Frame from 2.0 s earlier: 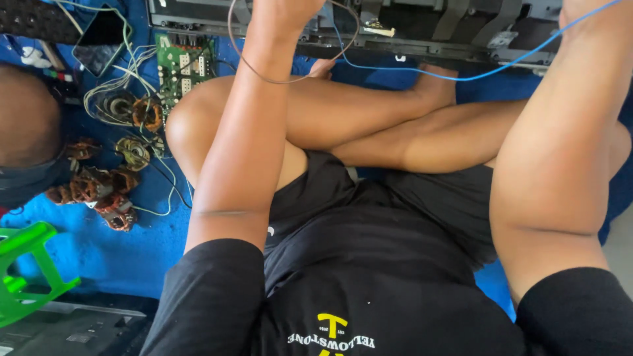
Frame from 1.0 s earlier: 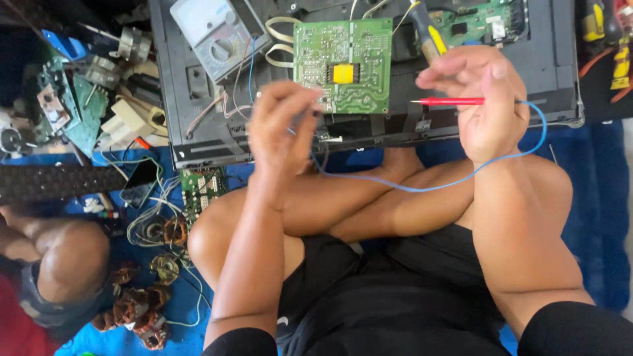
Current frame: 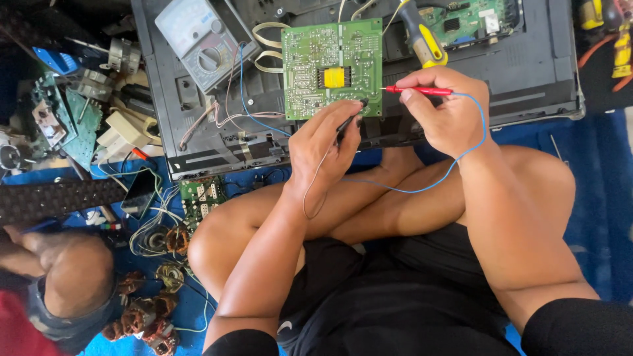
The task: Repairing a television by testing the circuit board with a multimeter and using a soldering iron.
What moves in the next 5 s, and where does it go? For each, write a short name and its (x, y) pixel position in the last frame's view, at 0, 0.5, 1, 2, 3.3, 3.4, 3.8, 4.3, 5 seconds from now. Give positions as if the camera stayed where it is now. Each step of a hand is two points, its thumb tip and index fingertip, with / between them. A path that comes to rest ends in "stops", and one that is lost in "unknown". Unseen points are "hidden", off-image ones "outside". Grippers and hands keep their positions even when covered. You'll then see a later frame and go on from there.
red multimeter probe: (425, 90) (418, 89) (411, 93) (409, 91) (409, 90) (409, 90) (410, 89) (407, 89) (417, 84)
black multimeter probe: (347, 120) (350, 121) (337, 127) (346, 122) (344, 127) (344, 128) (344, 126) (342, 130) (338, 130)
right hand: (407, 91)/(402, 87) (402, 91)/(397, 88) (391, 93)/(389, 88) (390, 91)/(387, 88) (390, 93)/(386, 87) (392, 93)/(388, 88) (392, 91)/(388, 87) (390, 90)/(386, 85) (402, 82)/(396, 78)

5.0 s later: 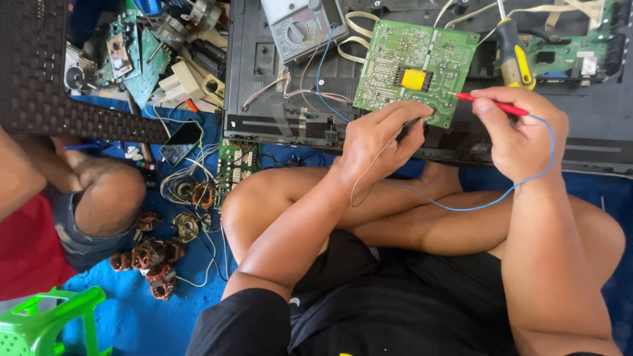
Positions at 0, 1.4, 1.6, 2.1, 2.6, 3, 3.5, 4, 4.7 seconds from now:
red multimeter probe: (496, 105) (484, 108) (483, 108) (485, 107) stops
right hand: (481, 99)/(476, 94) (467, 106)/(463, 103) (467, 106)/(463, 103) (467, 103)/(465, 101) (468, 103)/(467, 100) (466, 104)/(463, 102) (465, 104)/(464, 102) (466, 101)/(462, 100) (471, 99)/(464, 95)

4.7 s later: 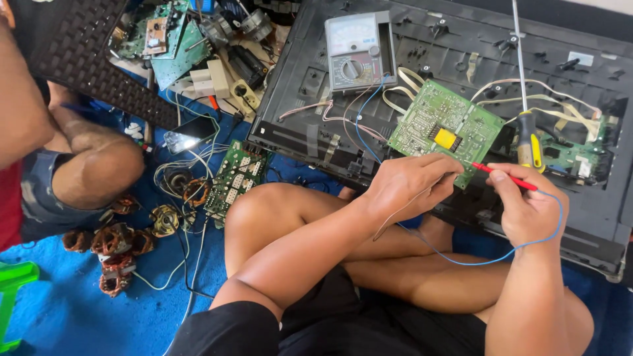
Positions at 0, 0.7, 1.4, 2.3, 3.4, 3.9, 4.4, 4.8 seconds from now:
red multimeter probe: (510, 178) (537, 178) (519, 164) (546, 166) (583, 201) (558, 221) (411, 180) (359, 63)
black multimeter probe: (440, 181) (410, 149) (390, 123) (391, 127) (298, 88) (282, 99) (281, 79) (313, 71)
green circuit board with yellow transformer: (447, 133) (447, 133) (450, 134) (454, 135) (421, 135) stops
left hand: (447, 172)/(459, 169) (422, 147)/(438, 138) (400, 124)/(403, 118) (401, 129)/(404, 123) (306, 86)/(307, 75) (287, 97)/(288, 85) (287, 79)/(282, 68) (322, 74)/(314, 62)
right hand: (499, 171)/(492, 166) (528, 172)/(526, 163) (465, 183)/(514, 152) (479, 185)/(535, 158) (588, 192)/(582, 182) (568, 210)/(550, 196) (408, 159)/(399, 145) (348, 67)/(357, 63)

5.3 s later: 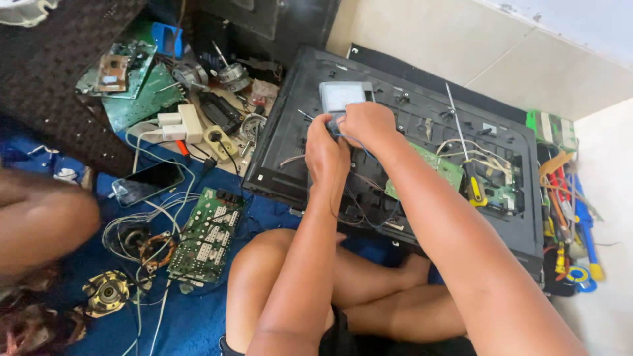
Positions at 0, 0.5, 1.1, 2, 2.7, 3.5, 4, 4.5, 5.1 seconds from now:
red multimeter probe: (354, 122) (346, 122) (344, 118) (351, 106) (357, 109) (353, 114) (476, 169) outside (521, 311)
black multimeter probe: (316, 121) (326, 127) (322, 126) (327, 127) (328, 129) (327, 128) (323, 119) (371, 160) (382, 175)
grey analog multimeter: (346, 103) (349, 105) (345, 108) (352, 105) (353, 107) (349, 104) (363, 119) stops
left hand: (340, 138)/(329, 118) (346, 140)/(333, 122) (341, 134)/(331, 121) (341, 136)/(333, 125) (341, 138)/(333, 125) (340, 140)/(333, 127) (334, 124)/(328, 108) (375, 164)/(378, 150) (389, 179)/(390, 176)
right hand: (345, 124)/(355, 125) (354, 123)/(354, 121) (359, 123)/(352, 121) (342, 122)/(366, 123) (342, 120)/(370, 123) (346, 124)/(350, 123) (482, 146)/(465, 140) outside/(611, 340) (498, 305)/(509, 293)

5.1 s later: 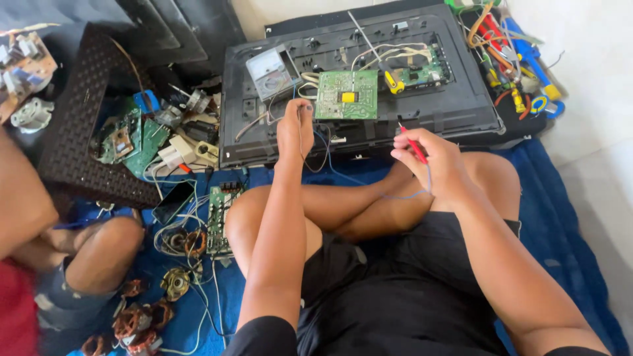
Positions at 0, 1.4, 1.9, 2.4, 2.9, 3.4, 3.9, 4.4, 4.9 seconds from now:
red multimeter probe: (414, 146) hidden (404, 113) (409, 114) (363, 122) (361, 119) (362, 116) (363, 116) (353, 112)

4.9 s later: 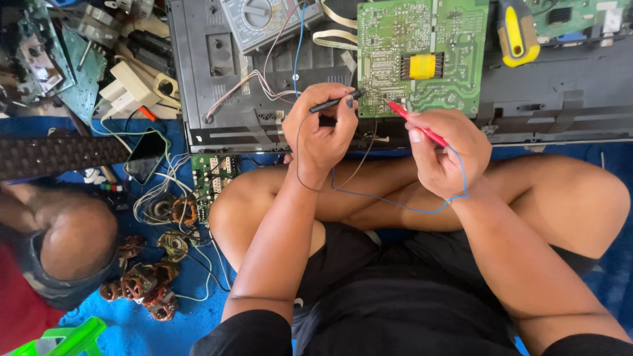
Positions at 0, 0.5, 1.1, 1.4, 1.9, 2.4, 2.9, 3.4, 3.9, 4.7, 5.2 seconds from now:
red multimeter probe: (419, 126) (412, 122) (406, 121) (406, 121) (406, 120) (407, 120) (407, 116) (407, 117) (407, 118) (418, 123) (417, 121)
right hand: (415, 127)/(412, 119) (410, 125)/(405, 118) (403, 124)/(398, 117) (403, 123)/(400, 116) (402, 124)/(400, 118) (404, 123)/(401, 117) (404, 122)/(402, 115) (404, 121)/(400, 116) stops

